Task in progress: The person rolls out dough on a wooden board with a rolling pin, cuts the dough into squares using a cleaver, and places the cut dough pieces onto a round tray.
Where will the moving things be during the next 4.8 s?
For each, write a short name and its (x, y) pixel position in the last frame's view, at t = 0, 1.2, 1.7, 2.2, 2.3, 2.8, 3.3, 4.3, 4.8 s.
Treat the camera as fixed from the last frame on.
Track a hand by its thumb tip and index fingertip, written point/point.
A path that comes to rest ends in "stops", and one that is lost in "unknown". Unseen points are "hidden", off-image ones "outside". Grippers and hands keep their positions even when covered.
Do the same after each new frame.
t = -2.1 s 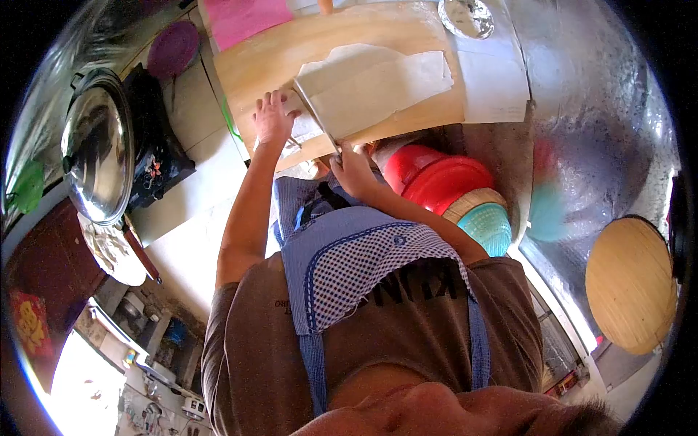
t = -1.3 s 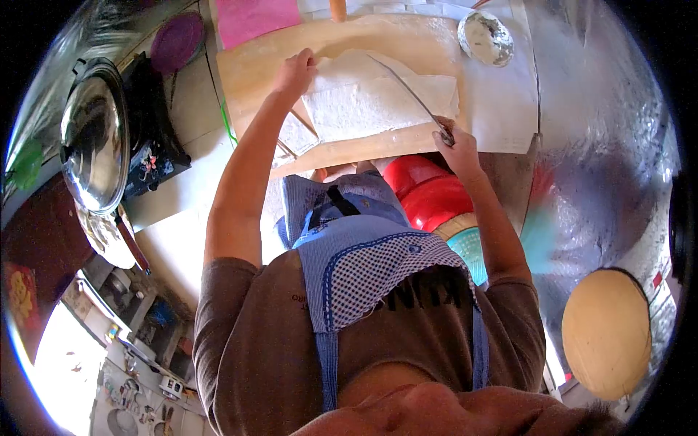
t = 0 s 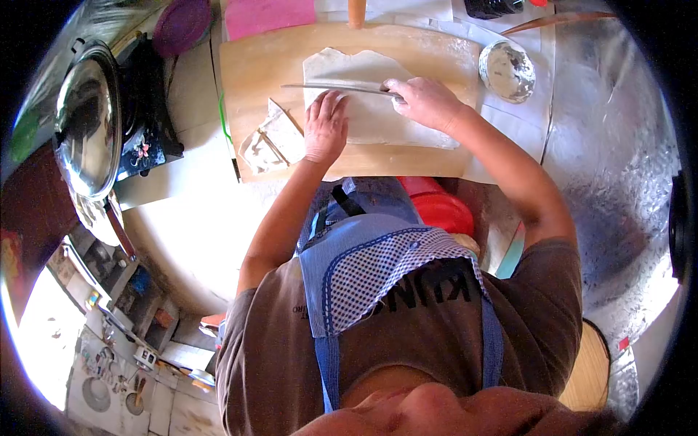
steel cleaver: (349, 88) (426, 103) (430, 93) (287, 104) (274, 110) (254, 101) (380, 95) (381, 131) (347, 125)
uneven dough strip: hidden (369, 71) (336, 60) (270, 95) (269, 102) (260, 106) (282, 73) hidden hidden
left hand: (344, 120)/(345, 98) (338, 113)/(337, 92) (288, 67)/(281, 60) (247, 124)/(243, 121) (250, 127)/(248, 123) (244, 127)/(244, 125) (262, 82)/(252, 74) (274, 129)/(275, 116) (316, 137)/(322, 124)
right hand: (399, 101)/(388, 87) (474, 119)/(469, 104) (465, 121)/(466, 105) (316, 148)/(319, 139) (304, 147)/(306, 134) (286, 129)/(287, 109) (369, 151)/(377, 140) (372, 184)/(377, 176) (341, 176)/(353, 170)

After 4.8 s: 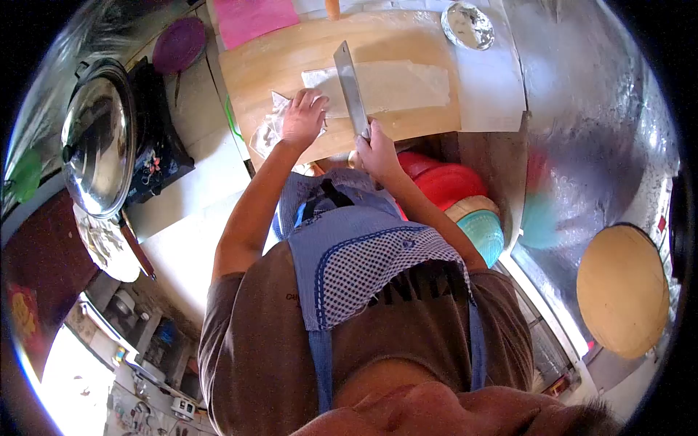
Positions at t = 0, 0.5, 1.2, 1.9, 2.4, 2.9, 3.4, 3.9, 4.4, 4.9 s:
steel cleaver: (350, 89) (345, 94) (375, 88) (398, 88) (440, 89) (450, 97) (450, 99) (433, 90) (523, 92) (539, 73)
stack of dough squares: hidden hidden hidden hidden hidden hidden hidden hidden (450, 86) (433, 90)
left hand: (323, 115)/(326, 101) (328, 109)/(330, 92) (350, 106)/(358, 90) (379, 101)/(387, 89) (406, 97)/(416, 86) (404, 79)/(404, 70) (410, 71)/(409, 62) (409, 72)/(404, 63) (446, 84)/(443, 78) (430, 81)/(429, 68)
right hand: (356, 135)/(365, 130) (349, 142)/(357, 125) (373, 133)/(382, 122) (395, 128)/(403, 117) (435, 131)/(442, 119) (443, 135)/(451, 124) (449, 138)/(454, 128) (430, 128)/(437, 119) (529, 112)/(526, 99) (562, 88)/(558, 83)

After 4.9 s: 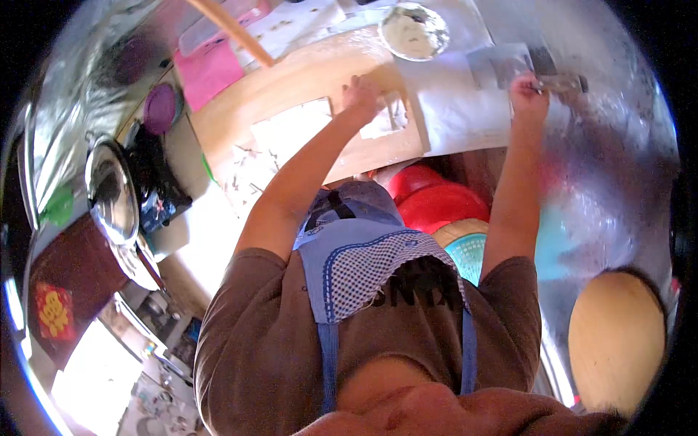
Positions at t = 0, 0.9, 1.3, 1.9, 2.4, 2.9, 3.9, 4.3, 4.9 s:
stack of dough squares: (384, 116) (307, 141) (282, 134) (351, 136) (336, 133) (257, 155) (202, 203) (176, 216) (181, 220)
small pile of dough pieces: (249, 174) (249, 174) (249, 174) (249, 174) (249, 174) (249, 174) (238, 198) (202, 216) (242, 201)
left hand: (378, 106)/(376, 92) (321, 122)/(318, 111) (291, 129)/(286, 117) (266, 135)/(260, 119) (258, 136)/(252, 128) (221, 158)/(216, 149) (244, 190)/(234, 179) (210, 203)/(211, 193) (256, 185)/(248, 175)
right hand: (546, 82)/(539, 76) (331, 136)/(340, 130) (316, 125)/(323, 110) (376, 130)/(388, 110) (365, 128)/(374, 116) (302, 132)/(304, 119) (256, 173)/(252, 156) (233, 150)/(233, 133) (236, 156)/(237, 137)

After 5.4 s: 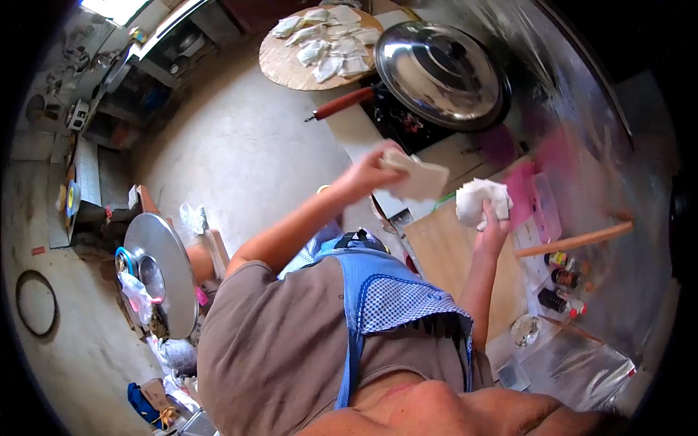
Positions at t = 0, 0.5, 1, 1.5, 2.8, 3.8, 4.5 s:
round bamboo tray: (320, 48) (320, 48) (320, 48) (320, 48) (277, 52) (241, 51) (212, 41)
stack of dough squares: (482, 203) (239, 32) (245, 26) (237, 16) stops
small pile of dough pieces: (417, 178) (230, 48) (251, 36) (233, 14) stops
lump of dough: hidden hidden hidden hidden hidden (329, 47) (263, 12)
left hand: (404, 177)/(404, 156) (255, 58)/(257, 47) (278, 45)/(291, 38) (255, 54)/(252, 49) (228, 105)/(237, 102) (197, 121)/(207, 117) (215, 97)/(223, 91)
right hand: (487, 201)/(496, 190) (293, 57)/(298, 49) (293, 57)/(298, 52) (291, 50)/(304, 46) (365, 38)/(367, 37) (326, 46)/(335, 40) (263, 10)/(277, 4)

